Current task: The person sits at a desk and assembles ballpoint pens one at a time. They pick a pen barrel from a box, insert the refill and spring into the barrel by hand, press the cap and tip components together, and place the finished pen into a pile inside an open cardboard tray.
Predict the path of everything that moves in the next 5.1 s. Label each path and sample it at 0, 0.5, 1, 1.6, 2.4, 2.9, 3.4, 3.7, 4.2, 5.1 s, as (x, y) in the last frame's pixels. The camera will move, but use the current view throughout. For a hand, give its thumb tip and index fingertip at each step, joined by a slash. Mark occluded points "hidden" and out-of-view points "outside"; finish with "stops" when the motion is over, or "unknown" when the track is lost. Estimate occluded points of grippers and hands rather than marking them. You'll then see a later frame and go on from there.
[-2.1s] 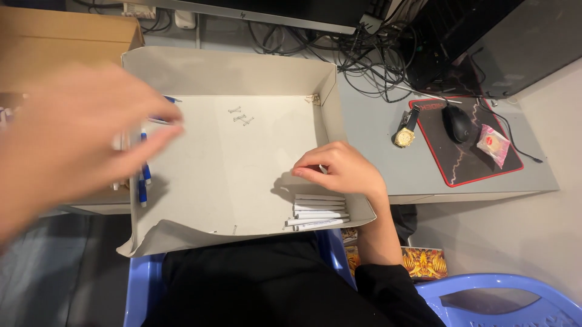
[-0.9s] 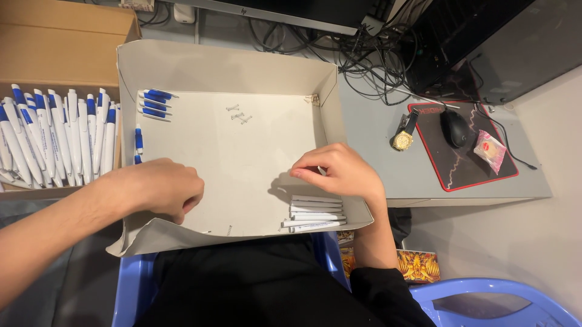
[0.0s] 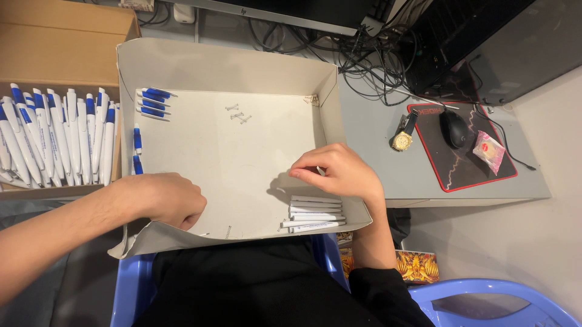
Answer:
thin white ink refill: hidden hidden hidden hidden (264, 175) (286, 158) stops
left hand: (169, 218)/(172, 229) (170, 219)/(173, 228) (179, 220)/(182, 225) (194, 224)/(194, 230) (259, 170)/(262, 169) (268, 157)/(274, 154) (224, 101)/(223, 100) (227, 114)/(227, 110) (230, 116)/(227, 112) (227, 110)/(220, 115)

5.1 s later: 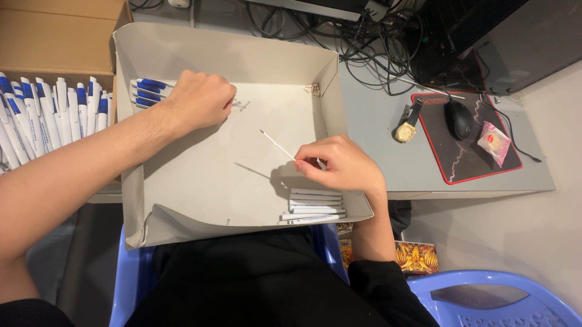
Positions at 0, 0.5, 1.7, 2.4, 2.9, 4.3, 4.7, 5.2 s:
thin white ink refill: (282, 149) (282, 148) (283, 148) (281, 149) (279, 148) (285, 156) (288, 163) (266, 165)
small metal spring: hidden hidden (223, 85) (250, 118) (254, 128) (279, 153) hidden hidden
left hand: (224, 101)/(217, 106) (226, 105)/(218, 107) (218, 83)/(220, 87) (235, 115)/(232, 119) (237, 120)/(235, 123) (276, 159)/(279, 154) (280, 161)/(285, 164) (257, 161)/(258, 165)
right hand: (300, 161)/(300, 171) (300, 161)/(300, 171) (300, 162)/(303, 170) (298, 159)/(295, 168) (297, 158)/(295, 168) (294, 162)/(298, 171) (297, 165)/(292, 173) (294, 163)/(288, 169)

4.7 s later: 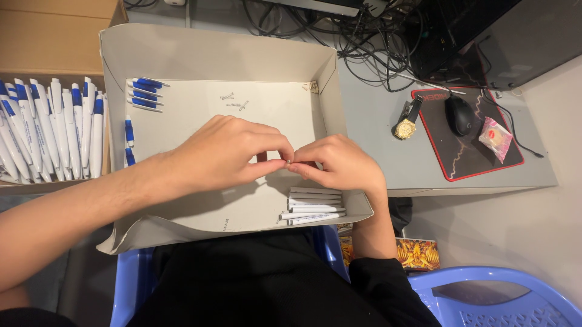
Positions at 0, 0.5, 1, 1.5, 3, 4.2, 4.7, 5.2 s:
thin white ink refill: (286, 163) (264, 164) (259, 165) (257, 165) (258, 163) (275, 141) (276, 152) hidden
white pen barrel: (316, 190) (316, 190) (316, 190) (316, 190) (298, 154) (292, 150) (285, 154) (282, 159)
left hand: (278, 160)/(283, 164) (255, 161)/(255, 164) (249, 163)/(248, 168) (248, 162)/(246, 167) (249, 162)/(246, 171) (264, 136)/(253, 146) (267, 148)/(260, 154) (269, 157)/(266, 158)
right hand: (296, 164)/(290, 172) (292, 163)/(286, 169) (289, 165)/(286, 169) (299, 188)/(299, 181) (301, 155)/(276, 137) (297, 152)/(284, 148) (289, 159)/(285, 152) (286, 165)/(292, 161)

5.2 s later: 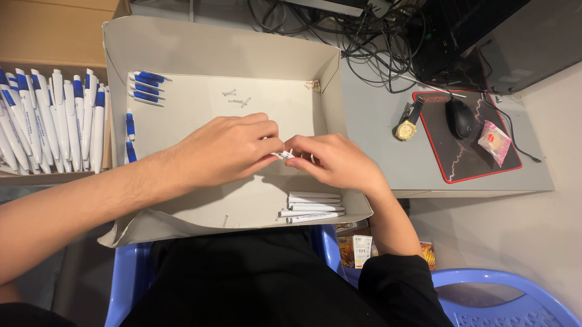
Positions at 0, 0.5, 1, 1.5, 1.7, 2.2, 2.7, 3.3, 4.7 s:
white pen barrel: (286, 155) (285, 159) (273, 158) (259, 156) (255, 161) (258, 165) (258, 167) (265, 169) (261, 165)
left hand: (271, 153)/(268, 154) (271, 156)/(268, 158) (260, 152)/(254, 150) (249, 148)/(245, 143) (245, 152)/(242, 149) (231, 148)/(235, 159) (226, 151)/(234, 163) (253, 168)/(246, 174) (260, 161)/(256, 167)
right hand: (289, 162)/(294, 158) (288, 165)/(292, 163) (285, 165)/(286, 159) (284, 165)/(288, 162) (289, 162)/(293, 163) (305, 95)/(307, 101) (324, 83)/(325, 91) (329, 85)/(326, 96) (273, 156)/(268, 155)

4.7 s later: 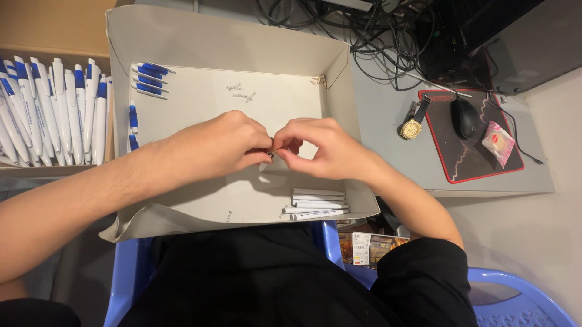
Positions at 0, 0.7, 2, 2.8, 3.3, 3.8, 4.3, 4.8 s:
white pen barrel: (266, 161) (266, 163) (264, 155) (267, 161) (268, 165) (269, 165) (269, 164) (278, 159)
blue pen cap with white clip: (149, 89) (149, 89) hidden hidden hidden hidden hidden (199, 88)
left hand: (266, 157)/(261, 163) (265, 157)/(261, 164) (122, 80)/(136, 90) (127, 85)/(143, 100) (132, 85)/(147, 98) (137, 84)/(155, 89) (132, 87)/(142, 100) (200, 97)/(204, 89)
right hand: (280, 152)/(275, 151) (277, 154)/(274, 157) (275, 148)/(262, 134) (273, 162)/(265, 156) (272, 170)/(262, 164) (272, 172)/(262, 166) (273, 170)/(262, 166) (276, 154)/(278, 158)

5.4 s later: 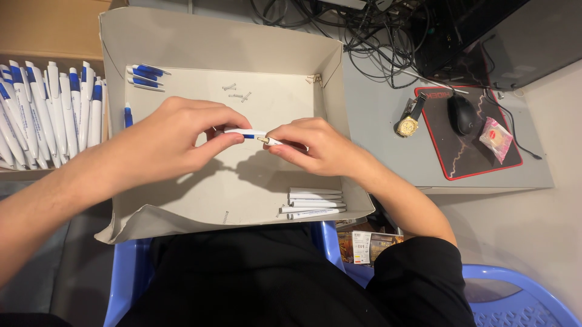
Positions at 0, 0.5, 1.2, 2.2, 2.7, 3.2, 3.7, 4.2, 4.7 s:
white pen barrel: (280, 144) (281, 146) (286, 149) (288, 153) (282, 156) (268, 155) (266, 150) (262, 161) (264, 157)
blue pen cap with white clip: (244, 134) (247, 139) (254, 145) (256, 151) (253, 155) (233, 153) (209, 150) (208, 163) (219, 159)
left hand: (242, 142)/(250, 133) (243, 146)/(253, 142) (248, 151)/(257, 147) (253, 158)/(260, 155) (253, 161)/(262, 162) (252, 160)/(262, 166) (228, 159)/(239, 158) (226, 171)/(235, 164) (230, 163)/(244, 157)
right hand: (273, 149)/(267, 149) (273, 150)/(265, 148) (272, 153)/(263, 150) (273, 159)/(262, 134) (271, 161)/(253, 134) (270, 155)/(246, 138) (291, 162)/(278, 146) (294, 169)/(289, 163) (295, 158)/(287, 163)

